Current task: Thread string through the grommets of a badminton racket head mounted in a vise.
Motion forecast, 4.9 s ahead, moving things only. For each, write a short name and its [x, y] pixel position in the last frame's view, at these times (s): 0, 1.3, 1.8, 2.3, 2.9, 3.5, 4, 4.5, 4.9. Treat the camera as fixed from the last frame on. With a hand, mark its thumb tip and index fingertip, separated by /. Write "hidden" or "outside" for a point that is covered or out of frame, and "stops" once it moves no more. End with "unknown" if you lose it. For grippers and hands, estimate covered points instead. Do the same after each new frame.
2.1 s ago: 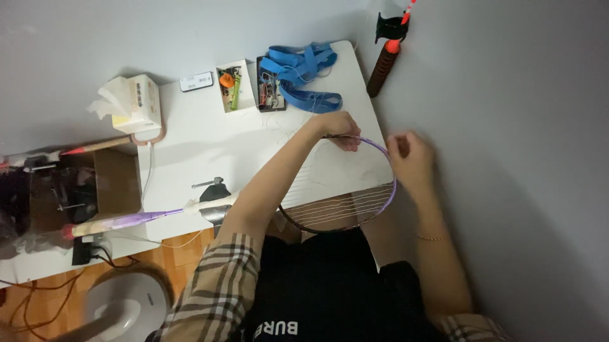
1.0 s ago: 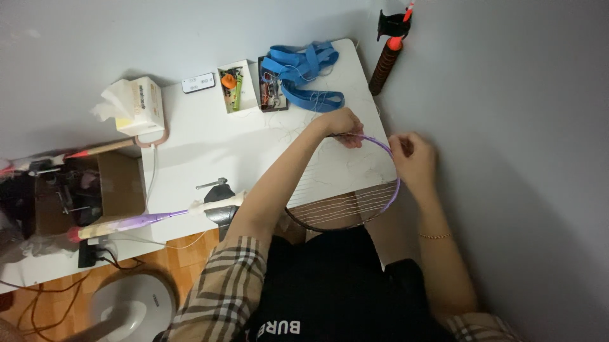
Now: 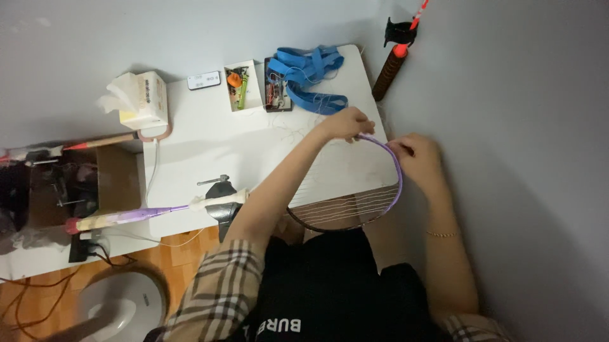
left hand: [371, 124]/[365, 132] [380, 155]/[377, 153] stops

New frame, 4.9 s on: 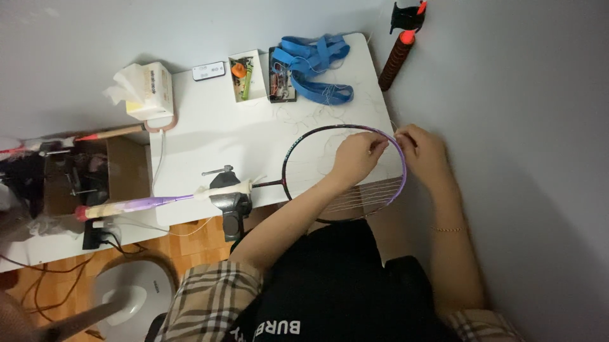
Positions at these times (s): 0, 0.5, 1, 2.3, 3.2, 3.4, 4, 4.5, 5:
thin white racket string: [392, 139] [392, 142] [351, 146] [294, 162] [292, 162] [293, 161] [254, 155] [214, 182] [238, 124]
left hand: [387, 144]/[386, 142] [388, 147]/[386, 145] [349, 153]/[344, 148] [283, 161]/[290, 156] [284, 160]/[288, 156] [287, 156]/[291, 158] [82, 162]/[64, 154] [154, 141]/[166, 136] [245, 138]/[234, 125]
right hand: [399, 135]/[398, 135] [399, 139]/[394, 136] [358, 148]/[359, 143] [300, 162]/[304, 160] [297, 163]/[300, 160] [295, 163]/[299, 160] [258, 163]/[267, 166] [214, 213]/[212, 193] [244, 48]/[247, 75]

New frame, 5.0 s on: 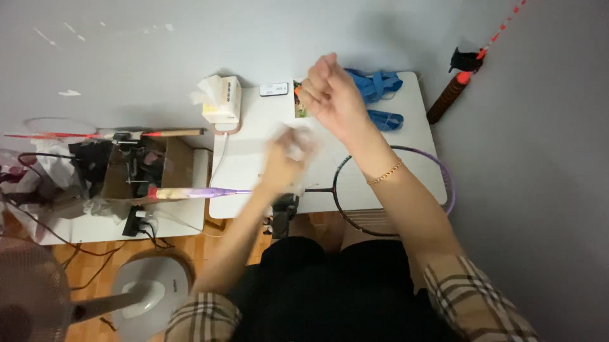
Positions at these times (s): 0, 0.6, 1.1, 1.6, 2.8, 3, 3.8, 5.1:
thin white racket string: [306, 123] [301, 148] [299, 147] [312, 134] [369, 172] [368, 171] [396, 175] [388, 166]
left hand: [307, 138]/[299, 126] [255, 108]/[261, 118] [295, 160]/[300, 154] [300, 138]/[303, 130] [315, 151]/[321, 157] [315, 151]/[320, 157] [320, 156]/[326, 157] [332, 157]/[335, 156]
right hand: [329, 61]/[328, 82] [315, 157]/[315, 163] [277, 89]/[268, 96] [317, 127]/[316, 140] [445, 157]/[449, 158] [456, 145]/[459, 145] [535, 122]/[542, 124] [470, 175]/[468, 181]

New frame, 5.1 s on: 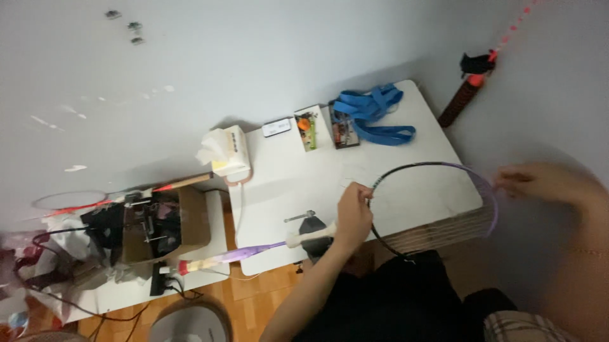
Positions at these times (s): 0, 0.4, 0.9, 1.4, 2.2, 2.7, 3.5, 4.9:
thin white racket string: [419, 190] [418, 191] [407, 189] [350, 168] [360, 187] [344, 202] [327, 192] [344, 197]
left hand: [363, 193]/[367, 193] [363, 190]/[366, 192] [282, 166]/[292, 168] [319, 178]/[324, 172] [359, 202]/[352, 191] [255, 155]/[262, 158] [245, 180]/[246, 185] [247, 163]/[258, 158]
right hand: [504, 183]/[501, 187] [528, 160]/[527, 167] [473, 176]/[472, 156] [380, 131]/[392, 141] [374, 154]/[377, 156] [356, 204]/[354, 204] [352, 205]/[354, 208] [357, 198]/[362, 203]

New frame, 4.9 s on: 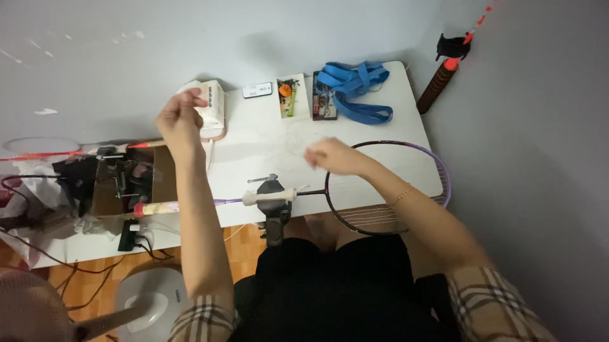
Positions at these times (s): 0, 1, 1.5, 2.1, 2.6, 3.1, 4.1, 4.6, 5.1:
thin white racket string: [290, 147] [308, 140] [278, 149] [321, 153] [315, 142] [314, 141] [307, 132] [314, 146] [318, 147]
left hand: [194, 98]/[207, 96] [308, 163]/[308, 155] [229, 119]/[237, 120] [308, 153]/[317, 150] [323, 162]/[325, 164] [325, 162]/[325, 164] [332, 165]/[336, 165] [397, 143]/[397, 142] [414, 152]/[429, 145]
right hand: [304, 150]/[310, 157] [324, 72]/[332, 78] [288, 162]/[289, 164] [301, 189]/[300, 189] [304, 191]/[299, 188] [304, 190]/[299, 184] [308, 192]/[302, 188] [301, 195]/[306, 192] [287, 213]/[298, 183]

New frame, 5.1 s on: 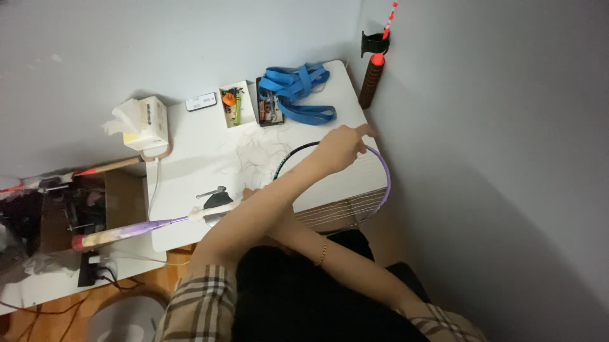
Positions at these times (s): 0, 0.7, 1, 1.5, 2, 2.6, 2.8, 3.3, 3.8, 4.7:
left hand: [356, 147]/[369, 139] [357, 151]/[357, 150] [360, 150]/[359, 149] [361, 151]/[360, 149] [358, 153]/[359, 151] [356, 153]/[357, 153] [354, 155]/[355, 154] [355, 153]/[355, 152] [354, 152]/[353, 151] [360, 151]/[359, 149]
right hand: [236, 227]/[244, 195] [237, 228]/[246, 190] [238, 226]/[246, 190] [237, 225]/[246, 192] [240, 222]/[245, 196] [242, 227]/[244, 209] [241, 224]/[246, 210] [242, 225]/[242, 197] stops

